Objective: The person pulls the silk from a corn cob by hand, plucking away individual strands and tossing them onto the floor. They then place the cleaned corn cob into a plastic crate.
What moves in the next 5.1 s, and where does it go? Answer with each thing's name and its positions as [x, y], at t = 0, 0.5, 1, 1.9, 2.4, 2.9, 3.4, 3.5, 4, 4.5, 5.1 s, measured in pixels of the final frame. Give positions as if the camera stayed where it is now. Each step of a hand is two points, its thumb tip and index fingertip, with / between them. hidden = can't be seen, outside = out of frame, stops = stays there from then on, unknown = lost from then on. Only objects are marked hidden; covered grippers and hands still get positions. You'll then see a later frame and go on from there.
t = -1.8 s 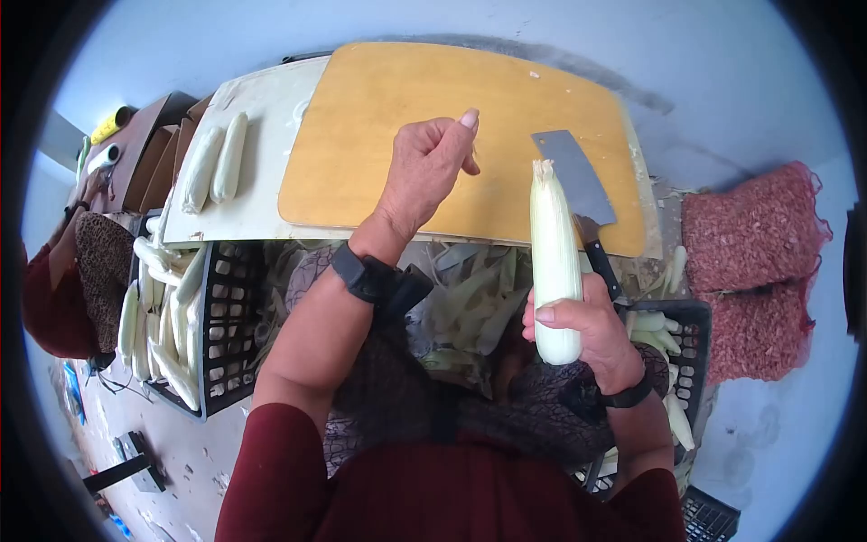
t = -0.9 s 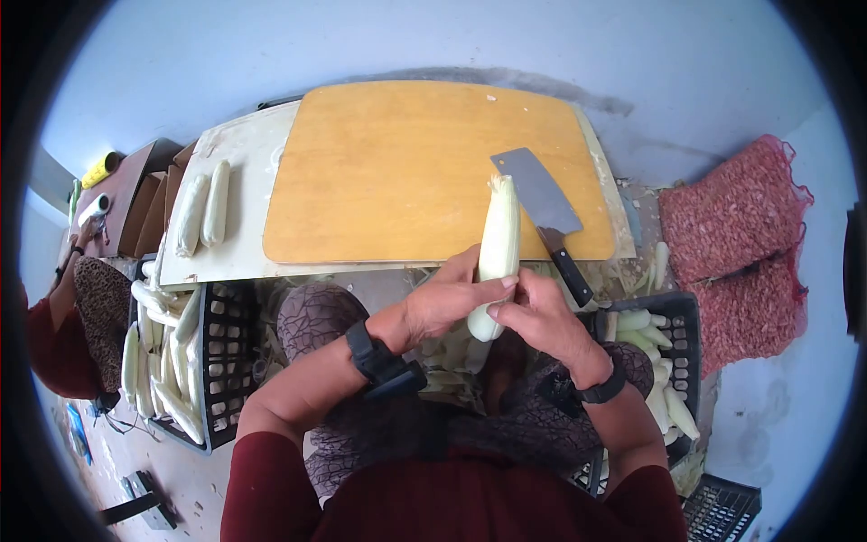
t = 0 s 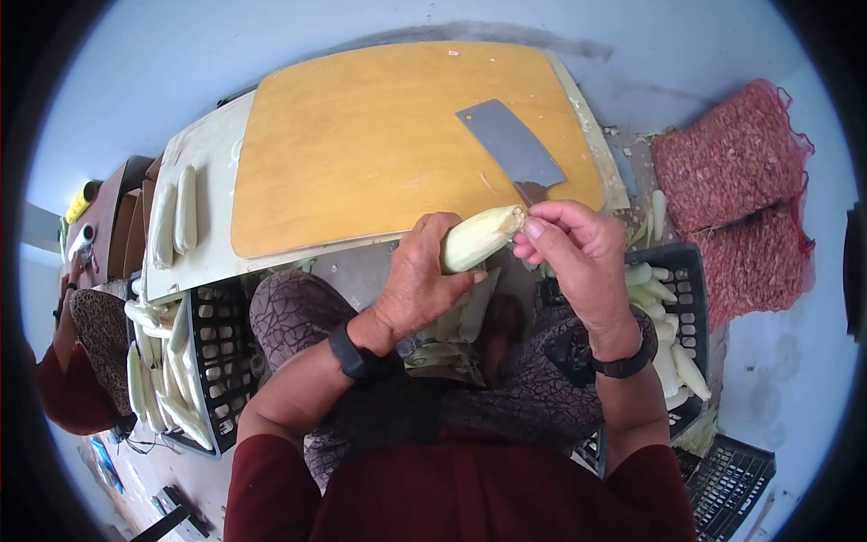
pale green corn cob in husk: [477, 241] [478, 241] [486, 250] [482, 277] [480, 303] [477, 310] [476, 294] [476, 295] [477, 301] [482, 296] [481, 287]
left hand: [478, 276]/[460, 227] [472, 273]/[458, 227] [489, 293]/[488, 239] [488, 321]/[508, 275] [471, 343]/[515, 323] [460, 347]/[510, 339] [465, 334]/[508, 319] [466, 332]/[509, 318] [471, 340]/[509, 324] [478, 336]/[511, 313] [484, 329]/[511, 299]
right hand: [531, 223]/[525, 219] [536, 228]/[529, 229] [542, 229]/[531, 237] [541, 224]/[531, 202] [543, 241]/[536, 231] [537, 257]/[542, 248] [534, 258]/[542, 245] [533, 257]/[542, 239] [534, 252]/[544, 244] [539, 258]/[546, 255] [539, 263]/[545, 250]

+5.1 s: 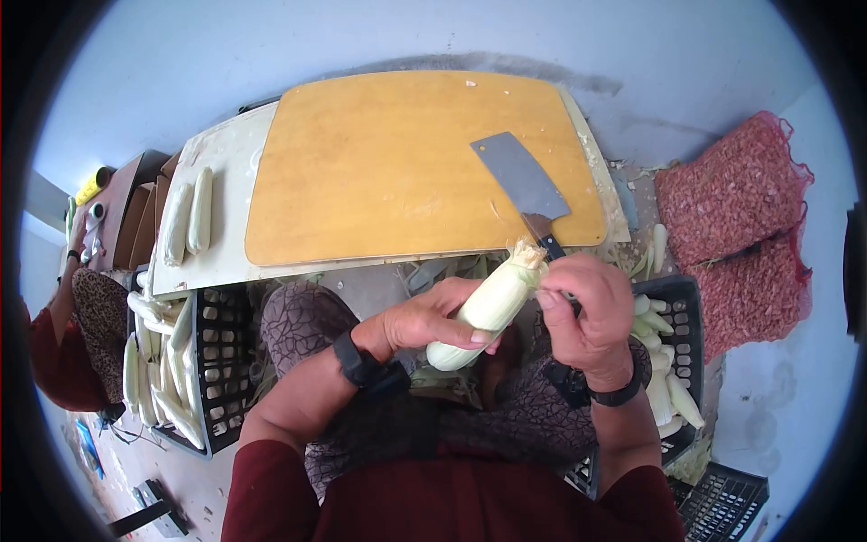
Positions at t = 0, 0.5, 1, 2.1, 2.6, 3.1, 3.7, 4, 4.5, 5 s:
pale green corn cob in husk: [488, 309] [486, 312] [488, 309] [489, 300] [493, 310] [491, 320] [487, 325] [473, 322] [466, 327] [476, 322]
left hand: [488, 348]/[514, 321] [494, 347]/[508, 326] [496, 342]/[514, 315] [500, 321]/[505, 316] [508, 329]/[511, 322] [510, 333]/[513, 325] [507, 336]/[506, 327] [492, 333]/[494, 322] [487, 346]/[486, 329] [492, 345]/[476, 320]
right hand: [543, 287]/[549, 276] [542, 270]/[546, 253] [544, 268]/[554, 266] [537, 233]/[541, 225] [548, 238]/[551, 238] [539, 232]/[548, 237] [532, 230]/[536, 233] [516, 225]/[520, 231] [546, 217]/[543, 258] [509, 251]/[523, 283]

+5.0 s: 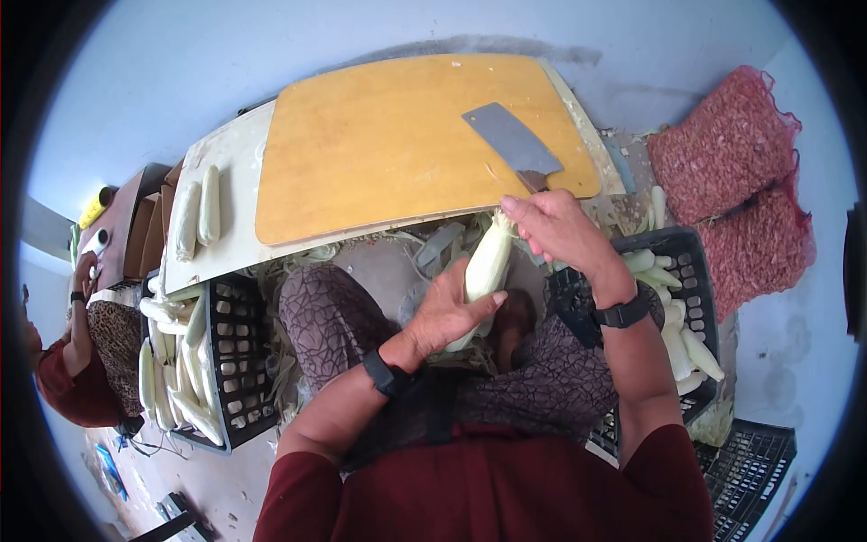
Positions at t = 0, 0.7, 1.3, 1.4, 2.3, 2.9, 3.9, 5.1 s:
pale green corn cob in husk: [484, 278] [490, 294] [471, 222] [473, 220] [488, 219] [477, 235] [470, 246] [478, 253]
left hand: [502, 298]/[484, 277] [501, 315]/[483, 292] [487, 243]/[485, 205] [486, 242]/[480, 191] [466, 197]/[474, 158] [426, 183]/[427, 167] [411, 175]/[406, 176] [424, 191]/[415, 189]
right hand: [507, 199]/[524, 231] [587, 147]/[595, 171] [478, 285]/[460, 229] [471, 288]/[458, 236] [475, 275]/[473, 243] [466, 283]/[480, 246] [461, 285]/[479, 266] [466, 287]/[478, 274]

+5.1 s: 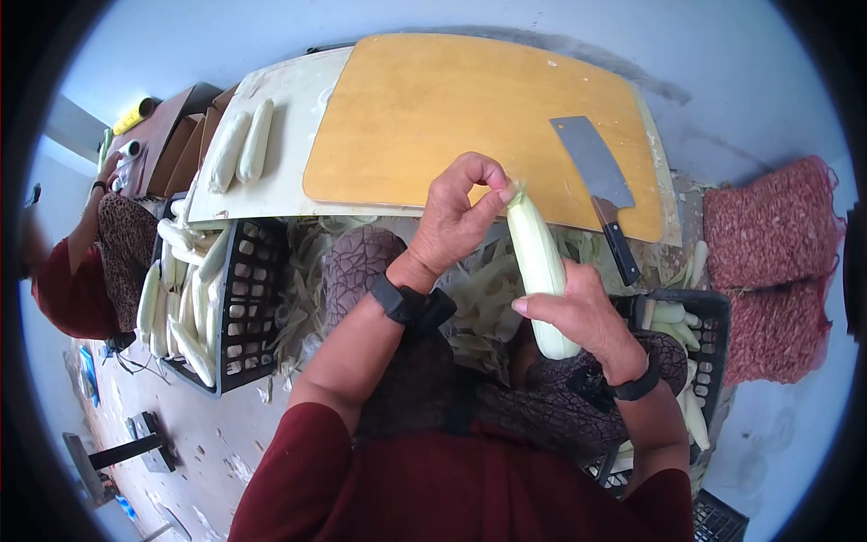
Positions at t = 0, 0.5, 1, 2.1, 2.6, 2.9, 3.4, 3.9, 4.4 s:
pale green corn cob in husk: [540, 271] [540, 268] [548, 260] [549, 251] [555, 251] [552, 255] [568, 238] [568, 237] [580, 231]
left hand: [505, 191]/[496, 188] [496, 182]/[491, 181] [501, 186]/[491, 188] [414, 135]/[420, 132] [542, 211]/[516, 189] [529, 186]/[512, 188] [480, 160]/[494, 160] [547, 239]/[521, 265] [516, 202]/[530, 200]
right hand: [521, 304]/[533, 290] [521, 304]/[531, 293] [530, 296]/[536, 288] [527, 281]/[535, 273] [529, 285]/[549, 268] [529, 287]/[555, 272] [542, 273]/[556, 256] [546, 270]/[571, 251] [555, 270]/[563, 247]

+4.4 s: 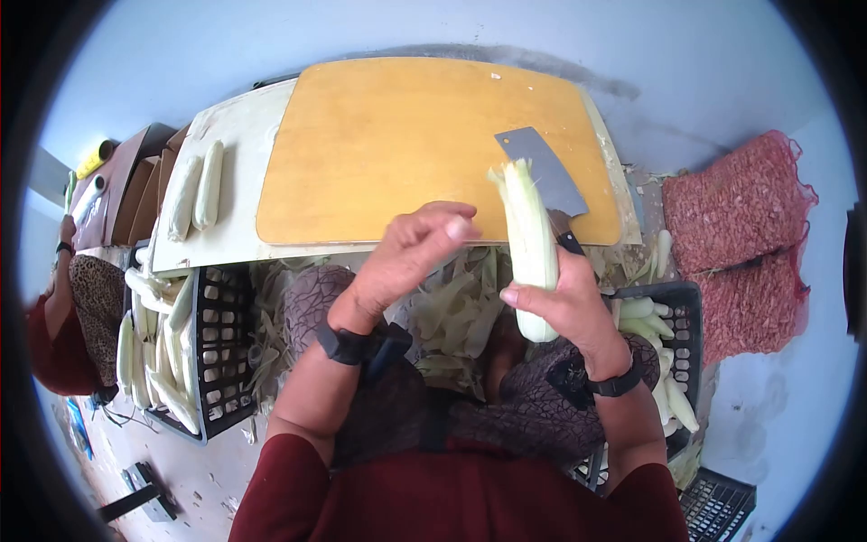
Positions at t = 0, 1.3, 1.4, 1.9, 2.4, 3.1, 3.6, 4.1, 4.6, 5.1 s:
pale green corn cob in husk: [531, 249] [495, 269] [494, 270] [491, 274] [512, 261] [515, 248] [544, 241] [512, 252] [544, 241] [515, 261]
left hand: [461, 230]/[477, 224] [446, 221]/[451, 204] [447, 221]/[453, 206] [445, 214]/[436, 212] [447, 228]/[440, 229] [454, 255]/[465, 259] [485, 276]/[483, 288] [508, 264]/[487, 270] [460, 247]/[468, 238] [443, 216]/[459, 194]
right hand: [509, 292]/[516, 266] [484, 318]/[506, 292] [483, 318]/[505, 291] [479, 322]/[501, 293] [492, 294]/[507, 278] [499, 279]/[526, 265] [520, 279]/[533, 260] [492, 284]/[524, 268] [519, 284]/[530, 258] [501, 310]/[513, 275]

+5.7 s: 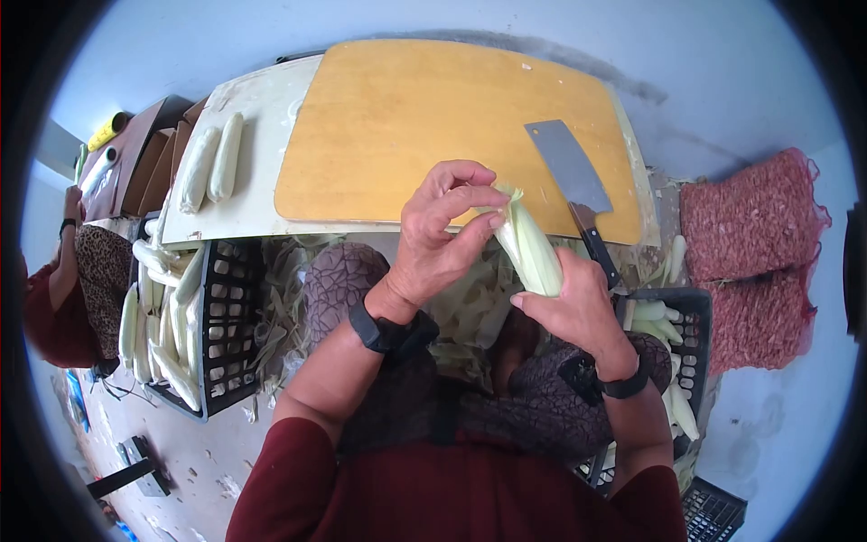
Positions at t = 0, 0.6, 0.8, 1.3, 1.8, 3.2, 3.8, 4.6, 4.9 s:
pale green corn cob in husk: [534, 257] [521, 264] [518, 262] [524, 255] [523, 257] [577, 219] [543, 243] [535, 259] [537, 257]
left hand: [493, 221]/[501, 198] [487, 213]/[480, 206] [483, 211]/[474, 209] [491, 217]/[486, 224] [500, 218]/[504, 232] [503, 309]/[506, 305] [530, 263]/[527, 235] [525, 265]/[508, 265] [518, 246]/[500, 252]
right hand: [520, 298]/[544, 267] [508, 306]/[537, 279] [505, 305]/[535, 279] [508, 293]/[542, 274] [511, 294]/[539, 276] [557, 249]/[580, 240] [525, 276]/[550, 260] [521, 288]/[539, 272] [521, 289]/[528, 277]

